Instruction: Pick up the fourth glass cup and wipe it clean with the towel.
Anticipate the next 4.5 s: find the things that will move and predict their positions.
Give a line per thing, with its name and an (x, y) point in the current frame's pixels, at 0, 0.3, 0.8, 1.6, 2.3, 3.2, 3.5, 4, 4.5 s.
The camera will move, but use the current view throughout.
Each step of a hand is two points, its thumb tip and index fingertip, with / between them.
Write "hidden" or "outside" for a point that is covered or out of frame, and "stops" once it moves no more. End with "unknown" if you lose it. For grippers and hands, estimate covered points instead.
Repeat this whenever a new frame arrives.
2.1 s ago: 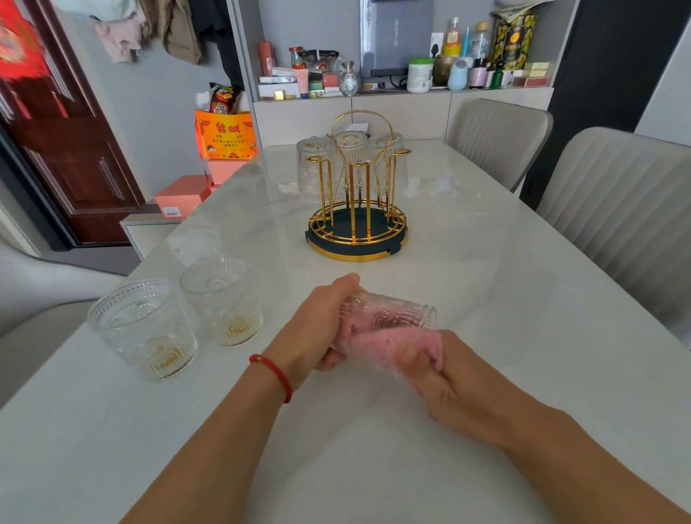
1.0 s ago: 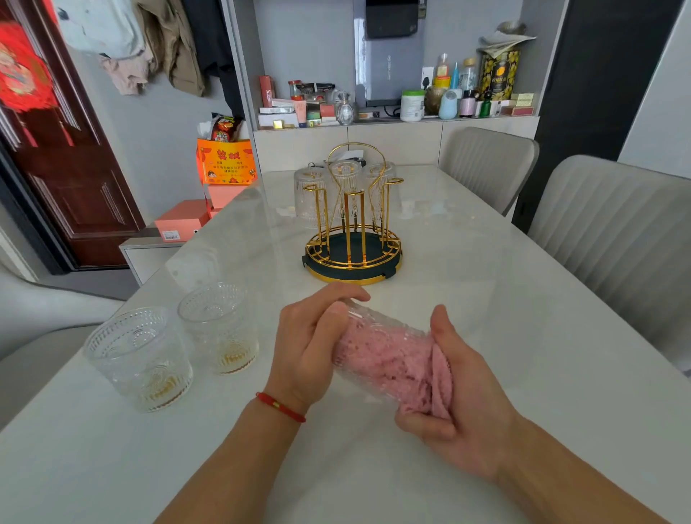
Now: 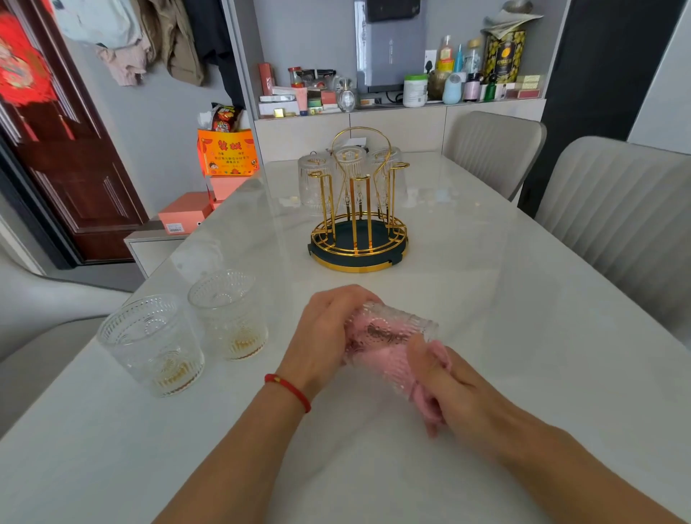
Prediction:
clear textured glass cup: (389, 345) (392, 341) (382, 338) (385, 339) (381, 340) (375, 333) (377, 337) (383, 331) (382, 324)
pink towel: (408, 365) (412, 356) (400, 361) (407, 357) (406, 368) (407, 359) (405, 365) (419, 356) (438, 340)
left hand: (364, 286)/(384, 311) (350, 280)/(379, 280) (349, 274)/(378, 302) (342, 273)/(369, 298) (342, 273)/(367, 292) (343, 283)/(380, 302) (337, 282)/(371, 293) (345, 276)/(355, 311) (346, 277)/(363, 321)
right hand: (408, 324)/(436, 413) (443, 285)/(358, 327) (429, 306)/(442, 405) (428, 287)/(350, 340) (426, 293)/(344, 332) (435, 291)/(385, 384) (436, 296)/(359, 369) (451, 289)/(408, 396) (475, 270)/(393, 313)

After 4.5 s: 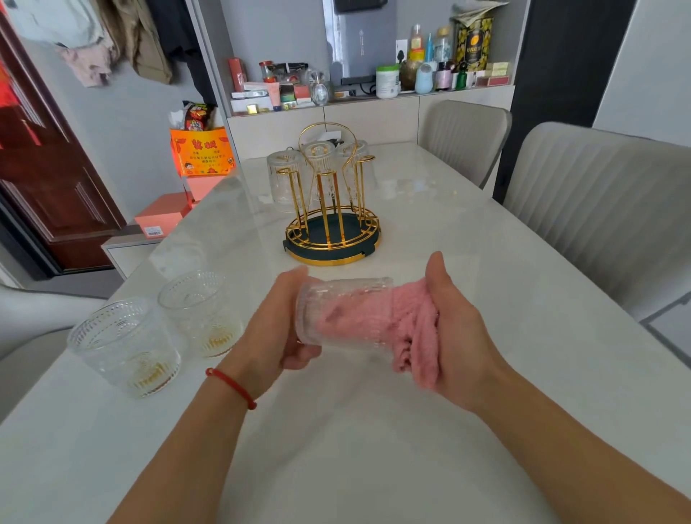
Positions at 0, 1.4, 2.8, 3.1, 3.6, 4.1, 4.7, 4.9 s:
pink towel: (397, 324) (404, 328) (386, 335) (378, 343) (400, 359) (405, 364) (409, 362) (410, 353)
left hand: (312, 271)/(331, 311) (308, 275)/(330, 279) (313, 289)/(328, 299) (308, 283)/(321, 298) (318, 300)/(319, 328) (311, 290)/(323, 317) (319, 296)/(319, 329) (313, 272)/(343, 316)
right hand: (430, 257)/(355, 302) (427, 254)/(359, 314) (415, 250)/(355, 273) (369, 301)/(354, 278) (369, 311)/(383, 320) (378, 313)/(376, 327) (383, 312)/(396, 323) (389, 292)/(408, 320)

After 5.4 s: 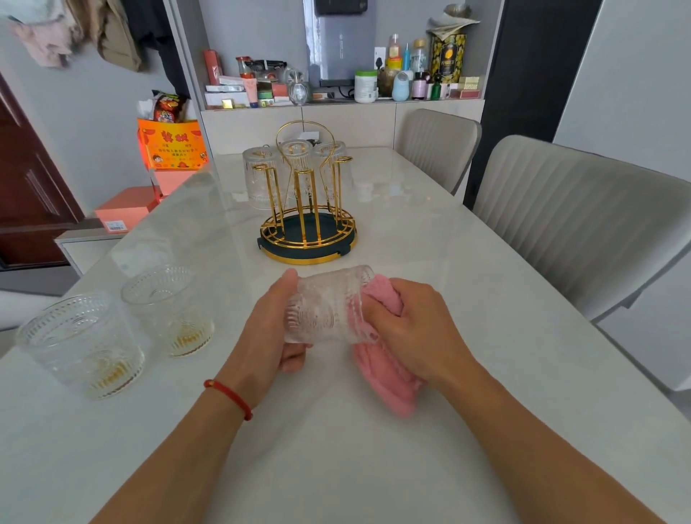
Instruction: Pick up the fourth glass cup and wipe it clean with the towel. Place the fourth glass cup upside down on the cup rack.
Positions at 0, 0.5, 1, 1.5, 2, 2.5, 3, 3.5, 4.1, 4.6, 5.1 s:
clear textured glass cup: (330, 308) (329, 317) (326, 330) (331, 326) (332, 314) (280, 267) (290, 284) (299, 245) (242, 130) (266, 189) (264, 192)
pink towel: (384, 357) (383, 355) (375, 310) (378, 305) (384, 302) (388, 301) (349, 306) (390, 303) (372, 314) (370, 317) (368, 325)
left hand: (293, 271)/(311, 309) (298, 278)/(302, 323) (303, 296)/(292, 334) (304, 289)/(290, 336) (305, 272)/(319, 323) (298, 267)/(273, 247) (338, 298)/(302, 257) (328, 243)/(294, 217) (261, 107)/(233, 108) (283, 165)/(248, 168) (341, 300)/(347, 279)
right hand: (359, 293)/(380, 314) (357, 302)/(377, 311) (351, 312)/(365, 295) (361, 301)/(365, 285) (363, 289)/(367, 272) (383, 267)/(378, 254) (345, 300)/(326, 288) (410, 251)/(381, 259) (357, 292)/(369, 273) (397, 271)/(362, 275) (394, 269)/(351, 284)

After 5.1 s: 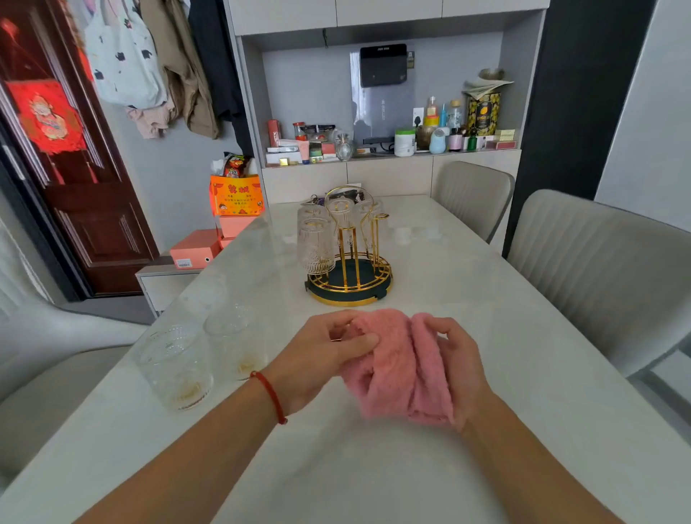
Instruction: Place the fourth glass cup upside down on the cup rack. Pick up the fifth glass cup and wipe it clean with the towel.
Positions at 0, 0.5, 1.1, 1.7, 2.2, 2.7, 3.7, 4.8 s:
pink towel: (397, 365) (343, 366) (385, 339) (413, 311) (423, 413) (351, 436) (354, 425) (313, 399)
left hand: (375, 341)/(381, 323) (350, 318)/(347, 317) (322, 305)/(318, 304) (315, 290)/(325, 289) (379, 429)/(390, 386) (315, 386)/(310, 425) (367, 404)/(367, 346) (274, 337)/(286, 347)
right hand: (421, 316)/(384, 328) (387, 367)/(372, 348) (466, 296)/(463, 295) (503, 296)/(498, 294) (511, 418)/(528, 428) (343, 386)/(342, 384) (383, 393)/(410, 409) (340, 343)/(319, 357)

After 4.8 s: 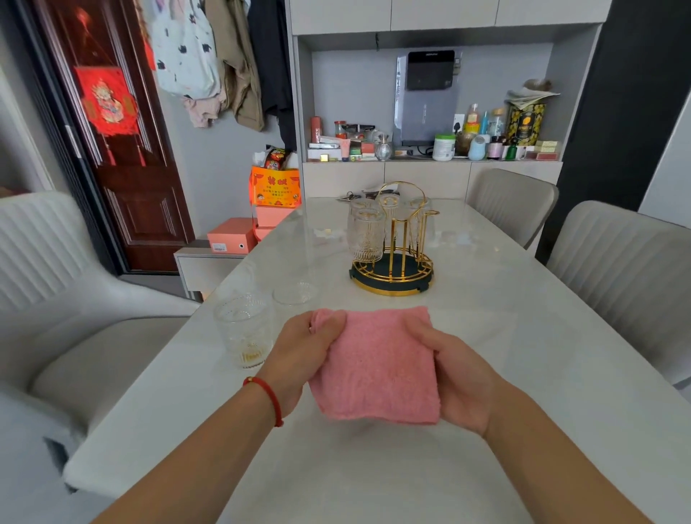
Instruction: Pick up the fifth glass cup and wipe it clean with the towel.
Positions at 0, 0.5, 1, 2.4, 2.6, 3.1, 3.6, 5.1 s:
pink towel: (376, 365) (419, 337) (436, 307) (452, 328) (465, 334) stops
clear textured glass cup: (296, 303) (296, 303) (423, 283) (454, 293) (459, 300) stops
left hand: (343, 307)/(349, 319) (323, 313)/(306, 265) (434, 277)/(403, 232) (437, 305)/(431, 282) (436, 306)/(436, 288) (437, 304)/(440, 311) (427, 304)/(434, 324) (443, 314)/(434, 328)
right hand: (406, 316)/(382, 329) (452, 292)/(424, 298) (456, 269)/(419, 281) (478, 289)/(440, 292) (489, 286)/(444, 293) (494, 293)/(452, 300) (497, 294)/(463, 299) (492, 294)/(454, 299)

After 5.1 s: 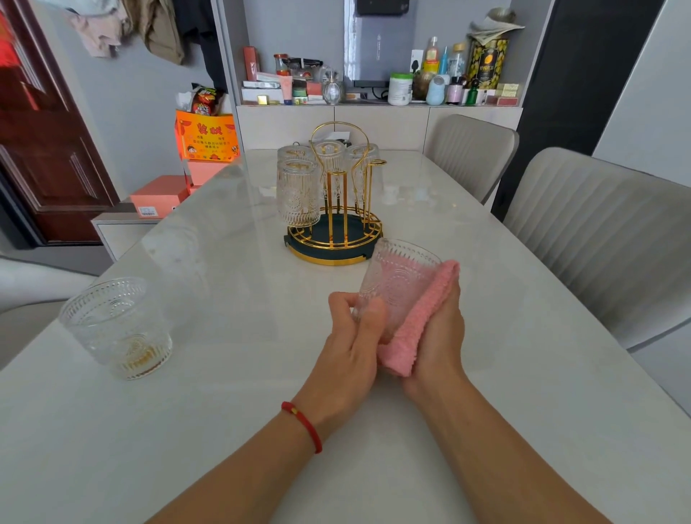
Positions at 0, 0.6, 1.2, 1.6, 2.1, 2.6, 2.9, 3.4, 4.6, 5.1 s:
pink towel: (417, 318) (429, 318) (424, 317) (425, 316) (427, 321) (430, 320) (424, 317) (442, 293) (307, 351) (330, 356)
clear textured glass cup: (396, 290) (408, 285) (400, 286) (401, 287) (404, 291) (405, 290) (401, 290) (373, 291) (309, 328) (316, 331)
left hand: (381, 297)/(374, 311) (403, 307)/(388, 329) (391, 295)/(374, 339) (393, 301)/(380, 339) (386, 294)/(380, 349) (381, 291)/(376, 354) (387, 293)/(385, 357) (342, 281)/(358, 317) (283, 261)/(302, 296) (284, 250)/(290, 299)
right hand: (444, 265)/(399, 273) (454, 267)/(411, 266) (443, 266)/(402, 266) (449, 267)/(409, 264) (456, 270)/(409, 267) (449, 268)/(407, 270) (451, 268)/(409, 270) (487, 254)/(424, 244) (293, 367)/(267, 401) (366, 284)/(290, 349)

